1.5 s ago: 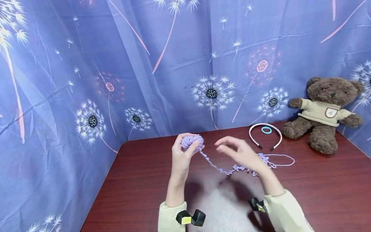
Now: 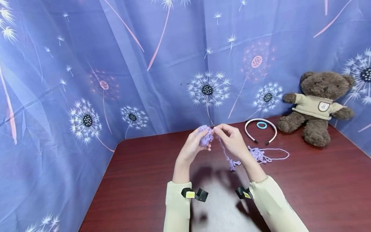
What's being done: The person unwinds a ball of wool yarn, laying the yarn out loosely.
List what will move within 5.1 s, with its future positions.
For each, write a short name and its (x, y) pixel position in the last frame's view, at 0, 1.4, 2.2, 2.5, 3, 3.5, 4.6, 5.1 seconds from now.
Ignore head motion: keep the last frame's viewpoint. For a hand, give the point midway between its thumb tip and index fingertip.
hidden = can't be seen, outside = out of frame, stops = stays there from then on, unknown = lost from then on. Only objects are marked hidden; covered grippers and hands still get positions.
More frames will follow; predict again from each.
ball of purple yarn: (205, 135) (194, 136) (176, 130) (172, 133) (169, 134) (177, 134) (186, 135) (182, 135)
left hand: (211, 132) (203, 140) (181, 127) (178, 128) (175, 128) (184, 129) (194, 130) (190, 130)
right hand: (216, 131) (241, 117) (257, 114) (270, 113) (291, 114) (278, 123) (203, 144) (235, 128)

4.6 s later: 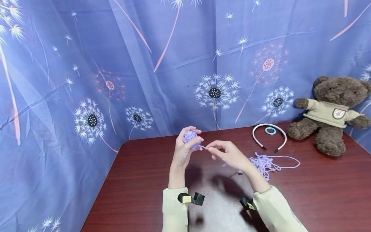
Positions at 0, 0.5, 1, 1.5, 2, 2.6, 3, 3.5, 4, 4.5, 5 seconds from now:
ball of purple yarn: (192, 140) (188, 140) (185, 140) (182, 140) (189, 141) (191, 141) (191, 141) (188, 141) (187, 141) stops
left hand: (200, 134) (196, 134) (193, 134) (191, 134) (198, 135) (201, 136) (200, 136) (198, 136) (197, 136) (195, 135) (193, 136)
right hand: (210, 149) (243, 134) (282, 125) (300, 126) (282, 128) (218, 141) (206, 151) (228, 136) (256, 126) (288, 122) (309, 125)

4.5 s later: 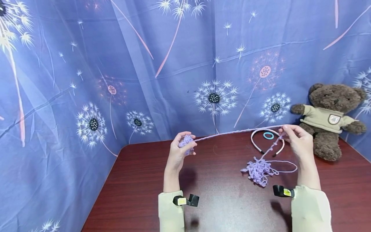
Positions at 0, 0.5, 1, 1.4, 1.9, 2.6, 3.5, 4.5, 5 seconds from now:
ball of purple yarn: (186, 144) (185, 143) (184, 141) (182, 139) (179, 138) (189, 138) (197, 141) (181, 139) (184, 140)
left hand: (195, 139) (193, 139) (192, 139) (188, 138) (183, 138) (194, 139) (202, 141) (186, 134) (188, 136)
right hand: (285, 127) (305, 130) (318, 133) (321, 135) (322, 137) (265, 131) (235, 135) (276, 127) (302, 127)

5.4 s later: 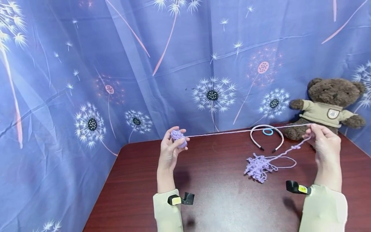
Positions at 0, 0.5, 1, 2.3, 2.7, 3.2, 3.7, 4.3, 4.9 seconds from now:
ball of purple yarn: (179, 138) (191, 139) (191, 139) (195, 141) (186, 142) (173, 142) (171, 142) (183, 141) (190, 142)
left hand: (183, 134) (197, 135) (197, 136) (203, 138) (194, 138) (179, 137) (177, 136) (189, 137) (197, 138)
right hand: (310, 125) (287, 129) (271, 127) (221, 137) (255, 122) (303, 120) (293, 126) (248, 131) (202, 155)

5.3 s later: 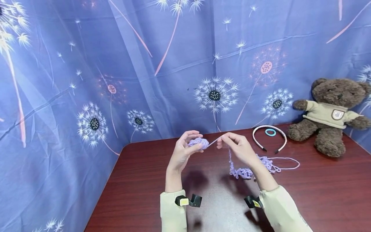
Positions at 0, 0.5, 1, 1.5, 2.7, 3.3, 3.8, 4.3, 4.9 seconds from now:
ball of purple yarn: (198, 144) (208, 147) (196, 143) (186, 140) (178, 136) (175, 136) (175, 140) (182, 140) (200, 142)
left hand: (203, 140) (213, 148) (204, 139) (190, 136) (178, 134) (173, 132) (176, 134) (184, 134) (202, 136)
right hand: (221, 140) (222, 137) (231, 132) (256, 124) (299, 122) (309, 122) (303, 125) (281, 129) (210, 148)

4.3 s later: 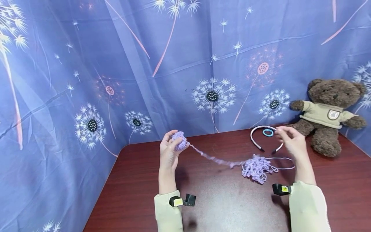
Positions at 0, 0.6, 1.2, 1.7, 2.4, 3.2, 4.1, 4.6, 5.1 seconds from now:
ball of purple yarn: (180, 140) (198, 143) (187, 141) (183, 143) (185, 143) (169, 141) (194, 141) (203, 140) (193, 138)
left hand: (182, 135) (200, 136) (189, 136) (183, 136) (185, 139) (168, 137) (195, 138) (204, 138) (199, 136)
right hand: (278, 129) (208, 149) (236, 132) (265, 124) (293, 120) (292, 129) (199, 158) (214, 142) (220, 139)

